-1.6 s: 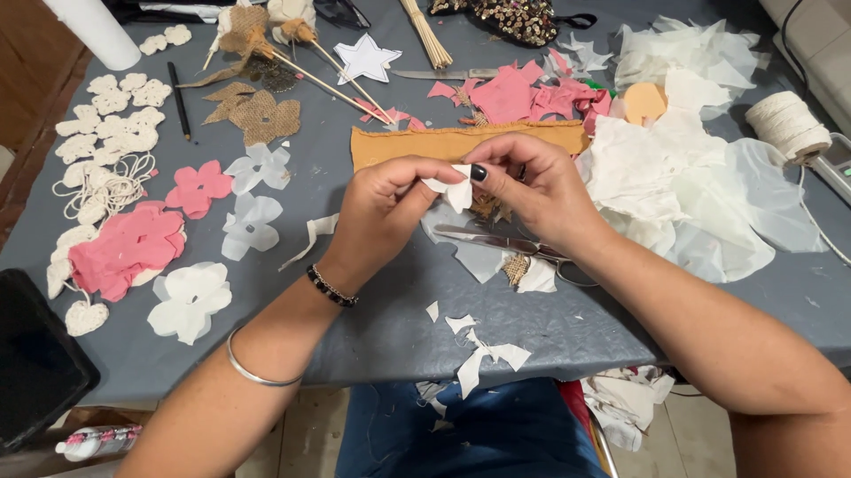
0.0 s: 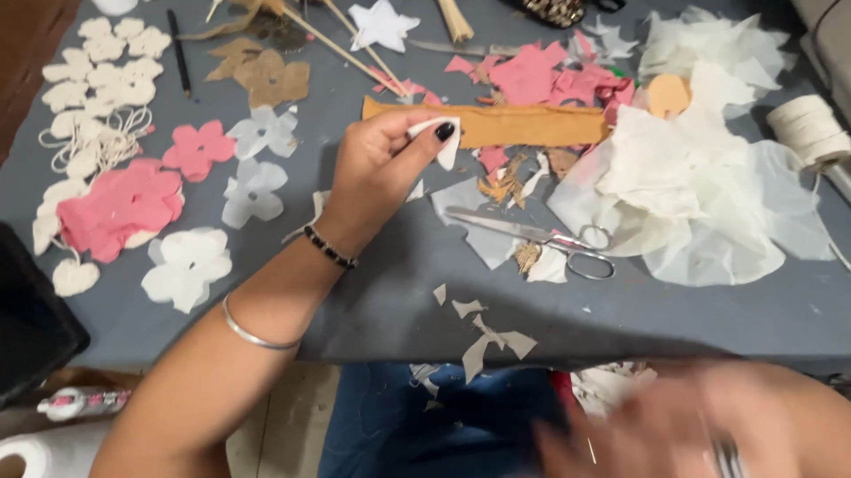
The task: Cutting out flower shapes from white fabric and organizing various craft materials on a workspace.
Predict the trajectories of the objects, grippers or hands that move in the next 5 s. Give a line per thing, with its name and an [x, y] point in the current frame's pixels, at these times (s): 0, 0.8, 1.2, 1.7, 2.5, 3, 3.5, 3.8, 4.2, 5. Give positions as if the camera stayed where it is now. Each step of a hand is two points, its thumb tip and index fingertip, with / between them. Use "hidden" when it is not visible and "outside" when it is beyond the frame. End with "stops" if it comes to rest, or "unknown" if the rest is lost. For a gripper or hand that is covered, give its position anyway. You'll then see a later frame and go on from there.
white fabric flower: [445, 139] [454, 160] [440, 152] [432, 139] [445, 158] [448, 140] [493, 159] [502, 156] [499, 179] [472, 180]
metal scissors: [539, 236] [543, 240] [552, 228] [500, 154] [484, 156] [510, 184] [464, 183] stops
left hand: [448, 133]/[459, 124] [459, 149]/[463, 148] [446, 144]/[455, 139] [442, 134]/[451, 122] [452, 144]/[465, 144] [438, 127]/[456, 114] [478, 183]/[489, 139] [494, 200]/[498, 148] [474, 194]/[479, 155] [448, 191]/[467, 184]
right hand: [613, 331]/[630, 388] [607, 273]/[580, 224] [616, 254]/[617, 225] [498, 221]/[529, 176] [489, 221]/[520, 177] [546, 211]/[552, 179] [498, 197]/[503, 151] [524, 175]/[518, 165] [523, 177]/[529, 158] [504, 199]/[500, 169]

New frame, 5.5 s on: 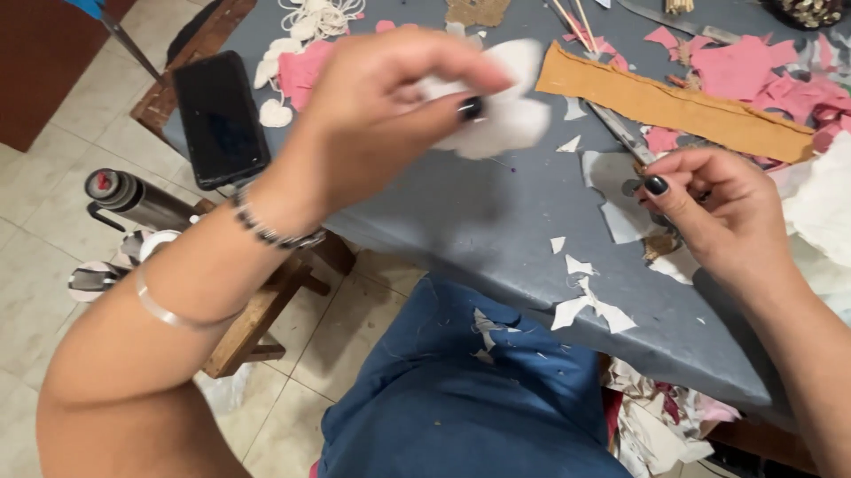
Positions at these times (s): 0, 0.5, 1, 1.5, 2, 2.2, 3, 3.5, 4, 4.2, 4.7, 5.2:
white fabric flower: [495, 101] [348, 128] [354, 143] [373, 128] [368, 137] [362, 142] [359, 131] stops
metal scissors: [636, 150] [636, 150] [636, 150] [636, 150] [636, 150] [636, 150] [636, 150] [636, 150] [636, 150] [636, 150] [650, 161] [659, 168]
long orange fabric strip: [678, 106] [678, 106] [678, 106] [678, 106] [678, 106] [678, 106] [678, 106] [678, 106] [678, 106] [685, 98] [700, 80] [700, 83]
left hand: [473, 104]/[498, 89] [346, 146]/[359, 114] [321, 140]/[348, 119] [370, 163]/[388, 123] [396, 228]/[414, 152] [376, 202]/[378, 109] [383, 230]/[405, 143] [481, 71]/[481, 79] [523, 5]/outside [576, 58]/[573, 43] [612, 47]/[619, 19] [581, 79]/[602, 64]
right hand: [652, 185]/[654, 172] [639, 197]/[633, 187] [630, 205]/[625, 193] [623, 215]/[617, 202] [620, 226]/[611, 212] [617, 228]/[608, 214] [580, 241]/[583, 221] [594, 256]/[593, 253] [596, 256]/[604, 258] [658, 191]/[655, 173] [690, 194]/[682, 161] [706, 212]/[687, 168]

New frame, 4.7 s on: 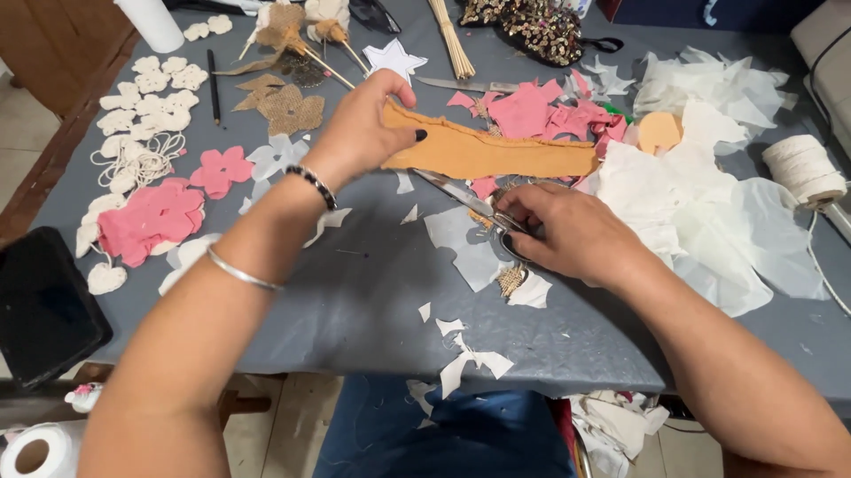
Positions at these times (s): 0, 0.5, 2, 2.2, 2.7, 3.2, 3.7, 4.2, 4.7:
metal scissors: [487, 212] [493, 218] [476, 191] [467, 190] [472, 187] [473, 188] [455, 175] [454, 164] [486, 166]
long orange fabric strip: [481, 153] [483, 160] [481, 150] [477, 158] [480, 158] [489, 160] [496, 163] [497, 162] [466, 161]
small orange fabric piece: hidden hidden [409, 137] [401, 141] [399, 136] [397, 137] [401, 143] [402, 143] [397, 153]
left hand: [412, 135]/[406, 114] [392, 173]/[401, 159] [397, 163]/[404, 121] [398, 162]/[402, 115] [396, 159]/[397, 109] [395, 159]/[398, 108] [397, 165]/[403, 115] [396, 170]/[402, 118] [395, 170]/[405, 122]
right hand: [518, 239]/[504, 212] [533, 253]/[509, 217] [479, 216]/[470, 254] [468, 230]/[468, 257] [477, 226]/[479, 258] [484, 221]/[490, 254] [468, 201]/[473, 242] [464, 195]/[474, 231] [495, 192]/[505, 185]

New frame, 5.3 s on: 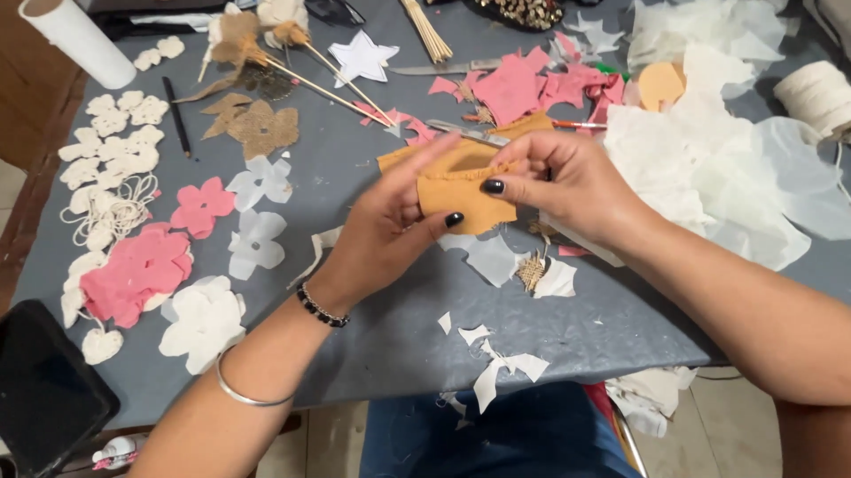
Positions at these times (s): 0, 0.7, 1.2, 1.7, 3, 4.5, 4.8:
small orange fabric piece: [465, 197] [465, 200] [501, 160] [465, 201] [380, 371] [363, 358] [376, 350]
left hand: [447, 212]/[448, 145] [458, 216]/[462, 181] [456, 227]/[451, 159] [423, 198]/[451, 189] [393, 424]/[384, 389] [340, 376]/[346, 379] [347, 359]/[353, 350]
right hand: [489, 191]/[488, 164] [494, 158]/[494, 181] [534, 140]/[520, 150] [502, 179]/[492, 170] [423, 350]/[433, 344] [402, 403]/[395, 367] [410, 350]/[406, 334]

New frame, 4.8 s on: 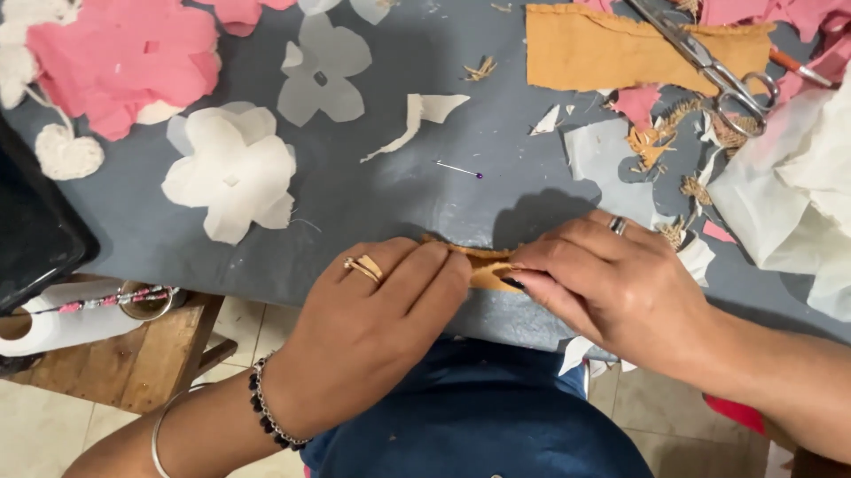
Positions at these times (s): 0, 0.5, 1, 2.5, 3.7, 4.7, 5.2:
small orange fabric piece: [484, 267] [480, 267] [478, 269] [493, 261] [284, 278] [272, 296] [259, 287]
left hand: [450, 270]/[463, 261] [454, 262]/[456, 247] [436, 259]/[432, 268] [473, 277]/[471, 281] [256, 310]/[294, 291] [271, 294]/[251, 285] [262, 290]/[273, 264]
right hand: [520, 278]/[520, 256] [516, 276]/[514, 247] [520, 282]/[516, 251] [500, 286]/[507, 264] [303, 289]/[287, 277] [290, 289]/[293, 266] [296, 286]/[314, 268]

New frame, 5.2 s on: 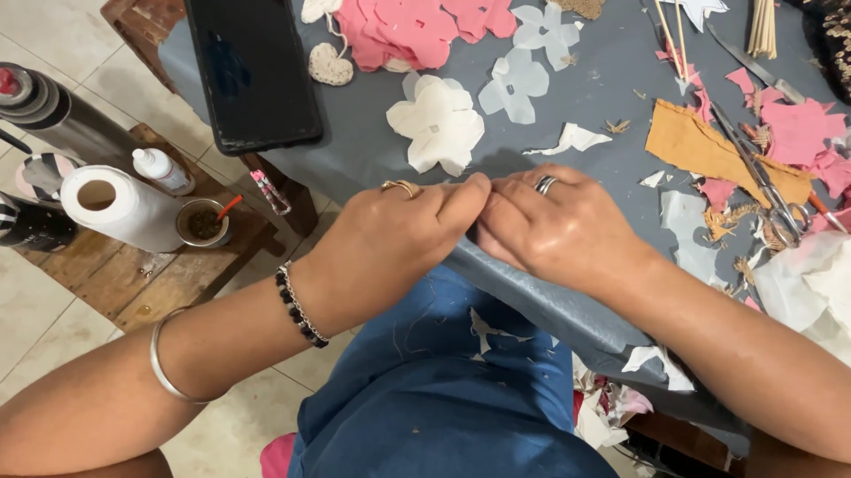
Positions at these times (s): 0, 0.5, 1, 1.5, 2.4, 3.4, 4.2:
small orange fabric piece: [449, 199] [440, 190] [457, 190] [460, 197] [457, 197] [464, 187] [482, 184]
left hand: [435, 208]/[470, 184] [428, 208]/[481, 179] [406, 222]/[477, 198] [403, 223]/[430, 228] [454, 261]/[481, 217] [488, 308]/[458, 199] [451, 299]/[458, 205]
right hand: [475, 208]/[493, 201] [491, 196]/[493, 207] [504, 220]/[480, 223] [515, 220]/[476, 215] [508, 214]/[469, 198] [504, 216]/[470, 194] [458, 330]/[453, 199]

